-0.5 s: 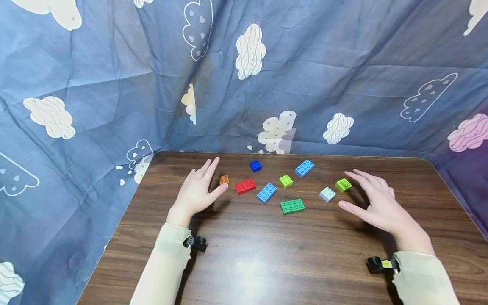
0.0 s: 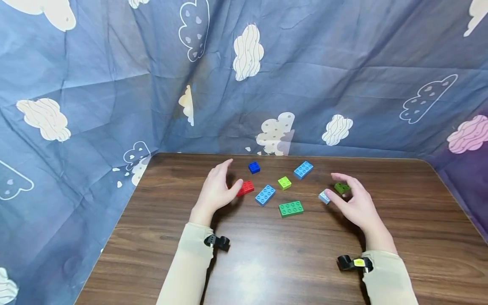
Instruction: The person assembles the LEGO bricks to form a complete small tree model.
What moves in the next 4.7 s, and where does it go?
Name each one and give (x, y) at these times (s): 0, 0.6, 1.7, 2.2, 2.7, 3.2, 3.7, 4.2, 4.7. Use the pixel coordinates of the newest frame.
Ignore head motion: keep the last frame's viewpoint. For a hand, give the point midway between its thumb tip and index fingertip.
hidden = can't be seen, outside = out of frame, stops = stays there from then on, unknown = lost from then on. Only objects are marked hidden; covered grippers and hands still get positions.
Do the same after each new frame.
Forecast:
lime green 2x2 brick: (284, 183) (284, 183) (286, 190) (285, 193) stops
pale blue 2x2 brick: (324, 197) (324, 197) (325, 196) (321, 192) (307, 186) (297, 185) (288, 188) stops
left hand: (245, 170) (280, 175) (295, 191) (291, 193) stops
right hand: (337, 184) (331, 190) (328, 194) (325, 189) (313, 183) (304, 185) (296, 188) stops

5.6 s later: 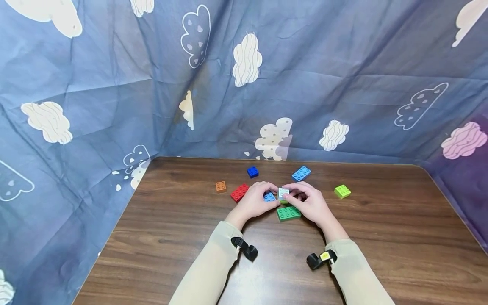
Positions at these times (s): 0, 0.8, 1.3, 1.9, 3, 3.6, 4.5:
right hand: (291, 192) (291, 193) (290, 194) (292, 193) (293, 193) (296, 190) (352, 187)

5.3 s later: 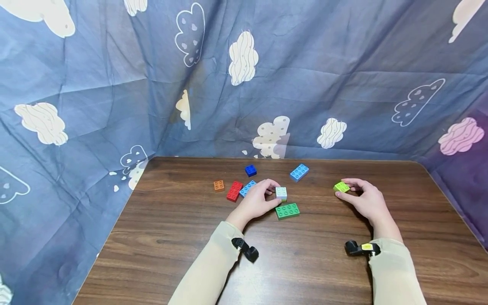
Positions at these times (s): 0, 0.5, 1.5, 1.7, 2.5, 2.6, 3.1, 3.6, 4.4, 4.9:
lime green 2x2 brick: (342, 187) (342, 186) (309, 178) (300, 179) (282, 182) (282, 183) (283, 185) stops
right hand: (346, 186) (347, 185) (317, 178) (308, 179) (291, 182) (291, 183) (291, 185) stops

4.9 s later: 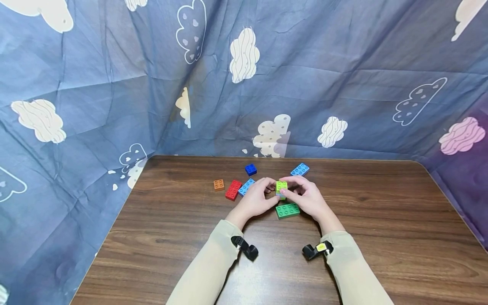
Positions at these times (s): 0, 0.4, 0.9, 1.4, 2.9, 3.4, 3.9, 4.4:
left hand: (286, 191) (287, 191) (287, 191) (287, 191) (286, 190) (270, 177) (249, 169) (245, 175)

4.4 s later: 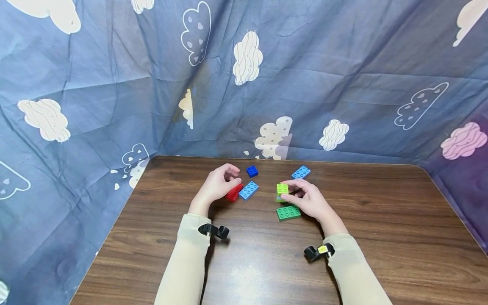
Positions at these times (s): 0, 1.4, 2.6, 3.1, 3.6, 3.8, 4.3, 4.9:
light blue 2x4 brick: (249, 190) (249, 189) (252, 178) (261, 176) (264, 178) (265, 180) (267, 183) (269, 185)
left hand: (247, 176) (258, 191) (259, 178) (269, 177) (274, 179) (276, 180) (279, 183) (281, 185)

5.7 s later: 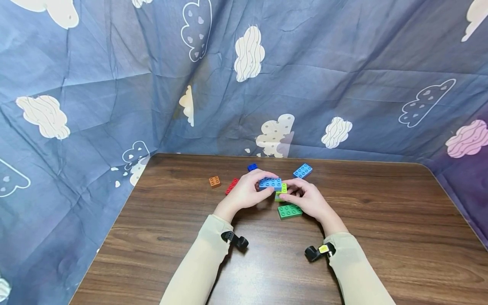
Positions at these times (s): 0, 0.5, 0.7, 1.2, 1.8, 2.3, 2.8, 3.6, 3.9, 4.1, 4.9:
right hand: (289, 190) (289, 191) (289, 191) (289, 191) (289, 191) (289, 191) (289, 191) (289, 191) (290, 190) (295, 191) (296, 210)

